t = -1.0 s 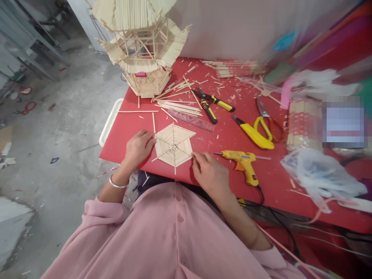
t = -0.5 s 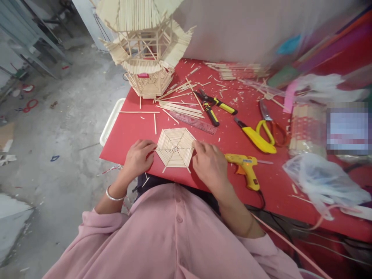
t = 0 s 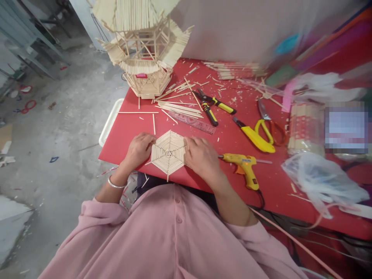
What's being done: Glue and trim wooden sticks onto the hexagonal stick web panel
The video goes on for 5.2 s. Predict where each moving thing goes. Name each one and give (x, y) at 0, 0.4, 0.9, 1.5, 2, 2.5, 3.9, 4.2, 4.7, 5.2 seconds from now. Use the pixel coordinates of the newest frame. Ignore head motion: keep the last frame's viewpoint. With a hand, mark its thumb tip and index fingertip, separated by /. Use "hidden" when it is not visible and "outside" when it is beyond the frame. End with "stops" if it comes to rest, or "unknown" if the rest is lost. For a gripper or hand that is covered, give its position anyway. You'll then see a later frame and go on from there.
short wooden stick: hidden hidden hidden hidden (172, 136) (174, 135) (175, 130) (171, 133) (169, 126) (182, 141)
left hand: (149, 142)/(155, 143) (152, 141)/(158, 142) (152, 140)/(152, 141) (165, 136)/(167, 141) (169, 138)/(170, 140) (167, 136)/(168, 138) (173, 133)/(174, 134) (169, 137)/(167, 139) (171, 130)/(164, 136) (187, 152)/(181, 152)
right hand: (189, 148)/(185, 140) (190, 148)/(186, 143) (178, 138)/(176, 136) (177, 143)/(176, 143) (172, 139)/(176, 145) (174, 137)/(177, 143) (176, 129)/(175, 125) (175, 126)/(174, 128) (202, 128)/(199, 128) (179, 131)/(185, 142)

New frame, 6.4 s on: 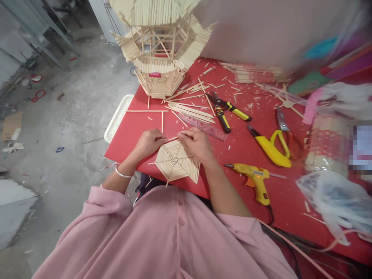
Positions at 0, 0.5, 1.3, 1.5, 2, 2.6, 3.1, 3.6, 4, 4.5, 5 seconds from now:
short wooden stick: (171, 139) (174, 139) (173, 140) (173, 140) (173, 140) (173, 140) (173, 139) (172, 139) (171, 137) (176, 135) (178, 134)
left hand: (166, 140)/(167, 143) (166, 142)/(165, 144) (165, 141)/(165, 144) (164, 141)/(165, 144) (165, 141)/(165, 144) (164, 141)/(164, 144) (165, 141)/(164, 143) (163, 140)/(161, 143) (163, 139)/(162, 142) (169, 137)/(170, 140) (174, 134)/(170, 137)
right hand: (178, 134)/(176, 136) (184, 135)/(179, 133) (184, 137)/(178, 137) (184, 138)/(178, 137) (184, 138)/(178, 137) (184, 137)/(178, 137) (183, 137)/(178, 137) (183, 136)/(178, 135) (184, 134)/(177, 132) (183, 131)/(180, 129) (184, 133)/(182, 136)

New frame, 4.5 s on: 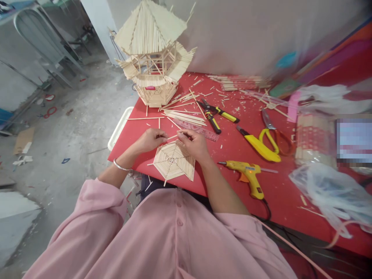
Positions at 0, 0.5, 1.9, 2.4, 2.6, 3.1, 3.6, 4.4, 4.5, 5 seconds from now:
yellow hot glue gun: (248, 171) (248, 171) (248, 171) (247, 171) (247, 171) (222, 138) (204, 132) (199, 133) stops
right hand: (178, 133)/(175, 132) (177, 134)/(177, 138) (187, 138)/(185, 132) (247, 181)/(252, 175) (247, 183)/(253, 180) (215, 152)/(221, 150) (200, 143)/(203, 140) (198, 144)/(201, 144) stops

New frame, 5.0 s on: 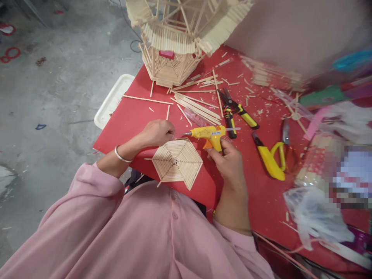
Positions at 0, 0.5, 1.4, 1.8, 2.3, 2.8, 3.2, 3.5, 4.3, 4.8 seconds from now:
yellow hot glue gun: (212, 134) (211, 135) (209, 135) (208, 135) (208, 135) (209, 136) (208, 135) (213, 134) (204, 135) (203, 136)
right hand: (207, 148)/(210, 147) (206, 147)/(209, 147) (205, 148)/(208, 147) (204, 148)/(207, 146) (203, 148)/(206, 144) (203, 148)/(206, 146) (203, 148)/(206, 145) (203, 147)/(208, 143) (196, 152)/(198, 140) (195, 151)/(198, 141)

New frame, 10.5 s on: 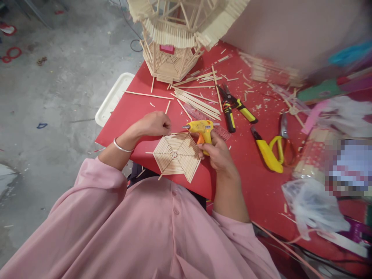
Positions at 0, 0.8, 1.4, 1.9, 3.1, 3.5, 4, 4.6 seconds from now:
yellow hot glue gun: (203, 128) (199, 130) (196, 131) (201, 131) (234, 143) (227, 131) (200, 129) (217, 130)
short wooden stick: (177, 133) (181, 130) (178, 122) (178, 124) (184, 118) (183, 123) (180, 123) (180, 129)
left hand: (166, 131)/(166, 135) (168, 130)/(168, 132) (167, 125)/(167, 128) (167, 125)/(168, 129) (176, 125)/(176, 128) (172, 125)/(174, 128) (167, 126)/(172, 129) (166, 129)/(170, 134)

